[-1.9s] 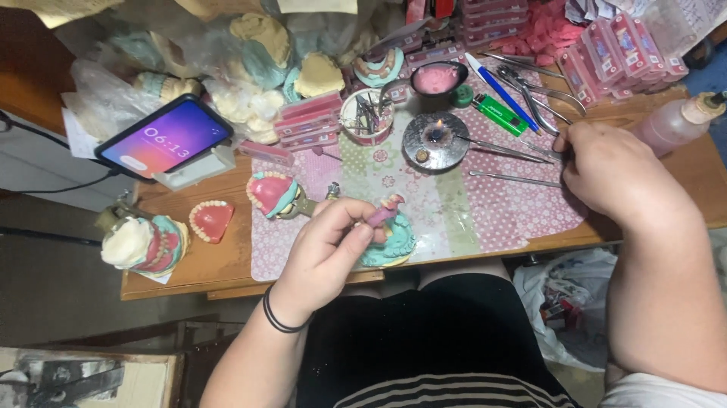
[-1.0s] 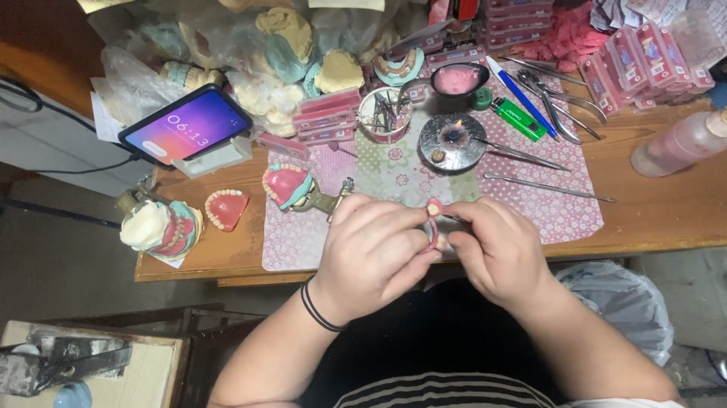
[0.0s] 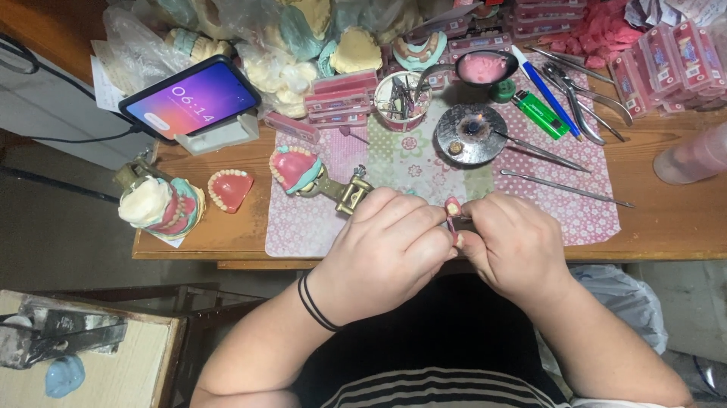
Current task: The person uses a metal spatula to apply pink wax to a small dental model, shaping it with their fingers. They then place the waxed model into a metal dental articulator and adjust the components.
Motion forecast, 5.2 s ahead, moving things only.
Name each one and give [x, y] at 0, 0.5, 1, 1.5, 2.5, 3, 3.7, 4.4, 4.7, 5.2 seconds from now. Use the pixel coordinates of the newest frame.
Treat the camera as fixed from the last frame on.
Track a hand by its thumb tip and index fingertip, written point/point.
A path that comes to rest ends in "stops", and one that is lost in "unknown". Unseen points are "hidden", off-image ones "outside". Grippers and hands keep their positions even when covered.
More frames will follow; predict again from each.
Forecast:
small pink wax partial denture: [453, 223] [455, 223] [458, 223] [460, 224] [458, 230] [479, 224] [592, 252] [625, 246] [627, 240] [615, 240]
flat metal wax spatula: [465, 222] [471, 222] [470, 222] [471, 224] [462, 231] hidden hidden [726, 290] [720, 329] [655, 287]
left hand: [459, 238]/[434, 244] [465, 245]/[443, 244] [464, 247]/[443, 246] [466, 248]/[443, 244] [463, 246]/[442, 249] [481, 241]/[460, 240] [594, 246]/[567, 248] [615, 241]/[592, 253] [614, 233]/[582, 253] [615, 258]/[582, 256]
right hand: [458, 236]/[468, 218] [468, 240]/[480, 218] [465, 239]/[484, 224] [469, 239]/[488, 224] [462, 242]/[475, 248] [480, 233]/[472, 251] [583, 256]/[571, 239] [658, 276]/[659, 267] [689, 324]/[694, 324] [671, 305]/[645, 281]

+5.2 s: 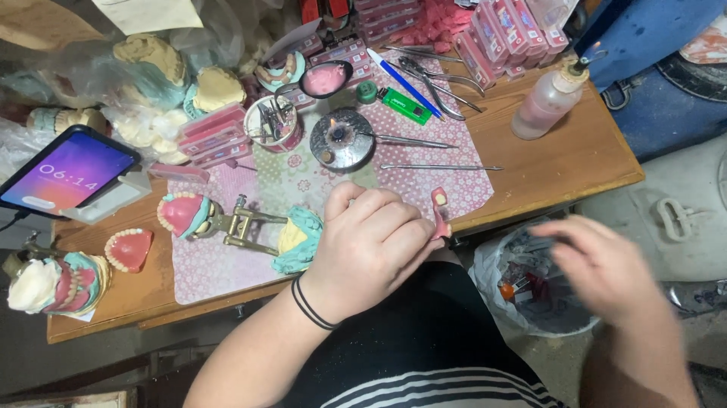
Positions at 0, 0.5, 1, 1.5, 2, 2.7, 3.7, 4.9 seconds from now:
small pink wax partial denture: [440, 212] [419, 211] [412, 212] [408, 217] [412, 218] [408, 216] [406, 211] [404, 211]
flat metal wax spatula: [544, 238] [430, 209] [424, 211] hidden hidden hidden hidden hidden
left hand: [441, 229]/[421, 234] [423, 232]/[409, 229] [412, 227]/[401, 233] stops
right hand: [559, 249]/[538, 233] [434, 213]/[443, 215] [433, 214]/[448, 227] [426, 222]/[441, 243] [428, 222]/[458, 245] [432, 215]/[442, 240] [434, 204]/[440, 224] [429, 206]/[438, 230]

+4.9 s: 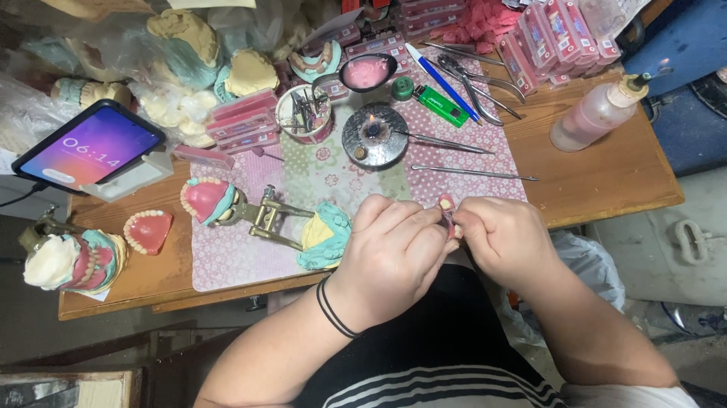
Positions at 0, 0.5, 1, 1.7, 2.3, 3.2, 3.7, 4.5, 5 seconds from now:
small pink wax partial denture: [449, 216] [448, 216] [451, 217] [418, 195] [387, 192] [290, 206] [264, 209] [319, 239] [324, 234]
flat metal wax spatula: hidden hidden hidden [644, 257] [594, 213] [512, 142] stops
left hand: [453, 233]/[437, 240] [451, 232]/[436, 234] [454, 235]/[436, 241] [422, 218]/[409, 219] [395, 208]/[377, 218] [294, 221]/[288, 224] [252, 236]/[267, 217] [320, 252]/[321, 244] [307, 257]/[299, 238]
right hand: [463, 211]/[468, 236] [466, 208]/[475, 230] [470, 203]/[469, 224] [659, 271]/[663, 263] [640, 247]/[691, 289] [375, 273]/[383, 201] [627, 259]/[642, 281] [355, 227]/[357, 207] [345, 257]/[333, 222]

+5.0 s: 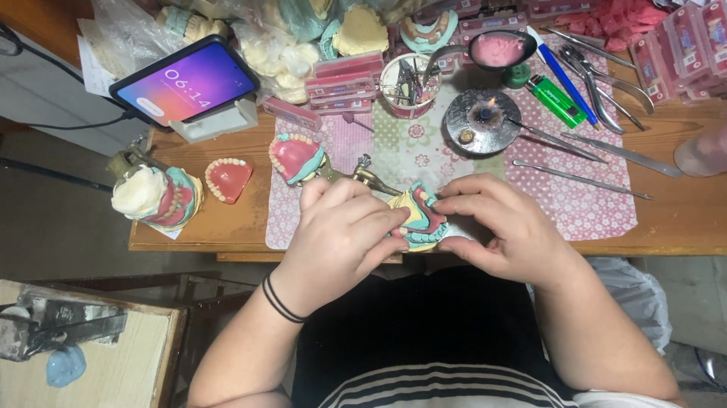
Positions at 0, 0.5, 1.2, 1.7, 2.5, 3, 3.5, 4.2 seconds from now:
left hand: [411, 238]/[405, 216] [417, 238]/[407, 227] [415, 236]/[411, 224] stops
right hand: [442, 245]/[438, 207] [443, 241]/[437, 218] [441, 246]/[443, 200] [441, 250]/[440, 191] [441, 247]/[443, 217] [442, 244]/[446, 219] [441, 245]/[445, 215] [439, 247]/[437, 192]

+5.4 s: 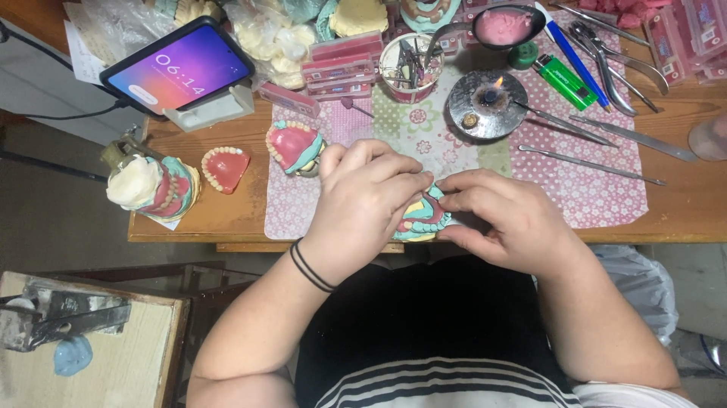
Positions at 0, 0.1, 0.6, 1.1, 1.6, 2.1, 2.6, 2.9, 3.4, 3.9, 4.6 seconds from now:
small pink wax partial denture: [433, 214] [433, 215] [434, 214] [434, 215] [430, 212] [430, 212] [424, 228] [418, 221] hidden hidden hidden
brass articulator with teal and yellow dental casts: [359, 175] [359, 175] [359, 175] [359, 175] [359, 175] [353, 178] [352, 184] [387, 206] [403, 216] [262, 235] [346, 181]
left hand: [421, 191]/[432, 182] [425, 190]/[433, 182] [420, 190]/[433, 183] [409, 228]/[422, 186] [287, 187]/[238, 136] [308, 164]/[280, 161] [249, 126]/[251, 111] [369, 214]/[348, 150] [396, 288]/[395, 182] [303, 290]/[201, 196] [363, 218]/[339, 152]
right hand: [441, 237]/[445, 205] [441, 236]/[445, 206] [441, 236]/[445, 204] [441, 235]/[443, 209] [438, 254]/[445, 146] [421, 249]/[422, 142] [415, 263]/[425, 140] [413, 263]/[446, 128] [415, 263]/[449, 126] [347, 297]/[343, 226] [585, 251]/[679, 196]

